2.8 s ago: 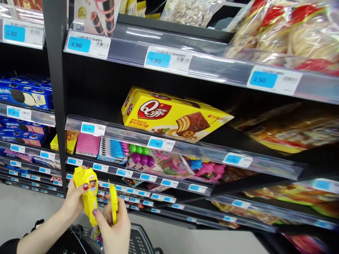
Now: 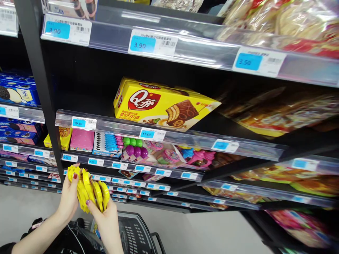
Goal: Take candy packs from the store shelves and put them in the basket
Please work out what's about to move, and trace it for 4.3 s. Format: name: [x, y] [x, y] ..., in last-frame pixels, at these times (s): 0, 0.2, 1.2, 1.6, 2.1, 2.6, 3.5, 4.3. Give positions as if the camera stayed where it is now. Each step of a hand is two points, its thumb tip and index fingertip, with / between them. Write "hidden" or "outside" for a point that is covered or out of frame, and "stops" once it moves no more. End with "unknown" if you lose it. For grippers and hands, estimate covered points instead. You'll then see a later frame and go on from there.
yellow spoon-shaped candy pack: [104, 195] [119, 205] [137, 232] [101, 200] [133, 203] [127, 194] [100, 192] [121, 186]
left hand: [77, 172]/[77, 163] [73, 167]/[75, 161] [75, 170]/[78, 164] [83, 178]/[82, 169] [75, 169]/[79, 163] [72, 164]/[76, 159] [74, 168]/[80, 164] [70, 166]/[79, 163]
right hand: [89, 200]/[93, 187] [100, 213]/[99, 199] [109, 239]/[99, 222] [91, 201]/[92, 191] [113, 210]/[107, 209] [117, 206]/[103, 206] [85, 195]/[88, 188] [112, 191]/[101, 190]

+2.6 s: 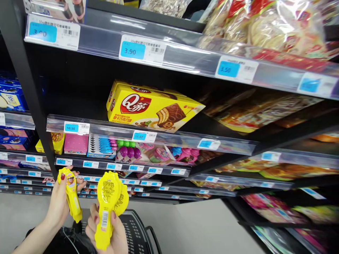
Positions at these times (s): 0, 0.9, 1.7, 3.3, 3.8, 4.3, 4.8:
bunch of yellow spoon-shaped candy packs: [70, 192] [74, 191] [69, 195] [92, 209] [96, 214] [85, 221] [77, 216]
yellow spoon-shaped candy pack: [121, 200] [95, 197] [115, 191] hidden [109, 208] hidden hidden
left hand: [65, 172]/[70, 165] [67, 176]/[74, 170] [64, 174]/[72, 169] [86, 208]/[86, 183] [92, 217]/[94, 189] [94, 237]/[99, 224] [76, 226]/[92, 214]
right hand: [112, 214]/[98, 215] [80, 203]/[83, 195] [107, 197]/[96, 196] unknown

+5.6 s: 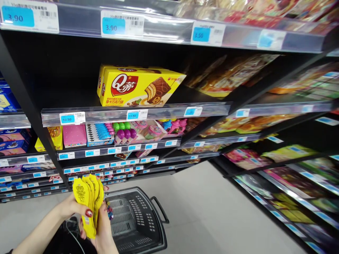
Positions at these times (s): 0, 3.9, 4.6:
left hand: [92, 215]/[105, 185] [103, 135]/[101, 127] [106, 132]/[105, 125]
right hand: [100, 200]/[86, 195] [105, 200]/[103, 202] [106, 152]/[106, 141]

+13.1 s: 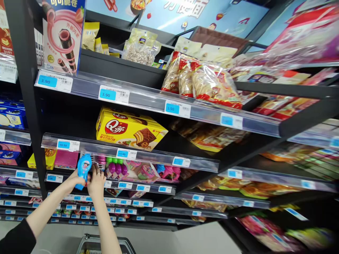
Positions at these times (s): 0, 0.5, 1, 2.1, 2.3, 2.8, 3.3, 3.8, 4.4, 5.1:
bunch of blue spoon-shaped candy packs: [84, 169] [79, 191] hidden [44, 200] [45, 204] [46, 204] [47, 203] [48, 202] [58, 210] [50, 206]
blue spoon-shaped candy pack: hidden [89, 202] [87, 220] [80, 251] [81, 253] outside outside [82, 244] [77, 228] outside
left hand: [90, 173]/[91, 174] [81, 208]/[77, 188] unknown
right hand: [92, 174]/[92, 165] [76, 203]/[87, 193] [75, 222]/[82, 205] [90, 234]/[73, 226] [92, 234]/[74, 226] [90, 246]/[69, 235] [93, 241]/[74, 230] [75, 247]/[79, 242] [55, 229]/[65, 217] outside/[95, 249]

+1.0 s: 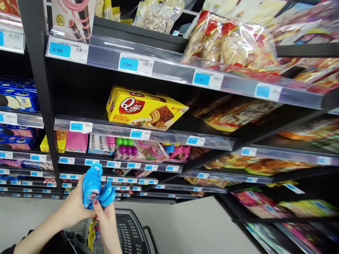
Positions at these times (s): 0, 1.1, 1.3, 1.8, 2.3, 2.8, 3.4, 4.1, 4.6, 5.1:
bunch of blue spoon-shaped candy packs: hidden [62, 180] [64, 182] [65, 182] [66, 182] [67, 181] [77, 187] [69, 184] [72, 185] [72, 186]
blue spoon-shaped candy pack: [106, 195] [108, 219] [109, 221] [109, 225] [110, 223] [108, 214] [97, 202] [107, 248] [110, 251] outside
blue spoon-shaped candy pack: hidden hidden hidden hidden hidden hidden hidden [124, 230] [129, 235] [126, 246]
right hand: [96, 196]/[99, 183] [116, 205]/[97, 199] [118, 205]/[99, 199] [117, 215]/[96, 207] [119, 211]/[99, 202] [102, 216]/[103, 212] [77, 203]/[85, 193] [132, 234]/[119, 218] [138, 244]/[124, 224] outside/[118, 235]

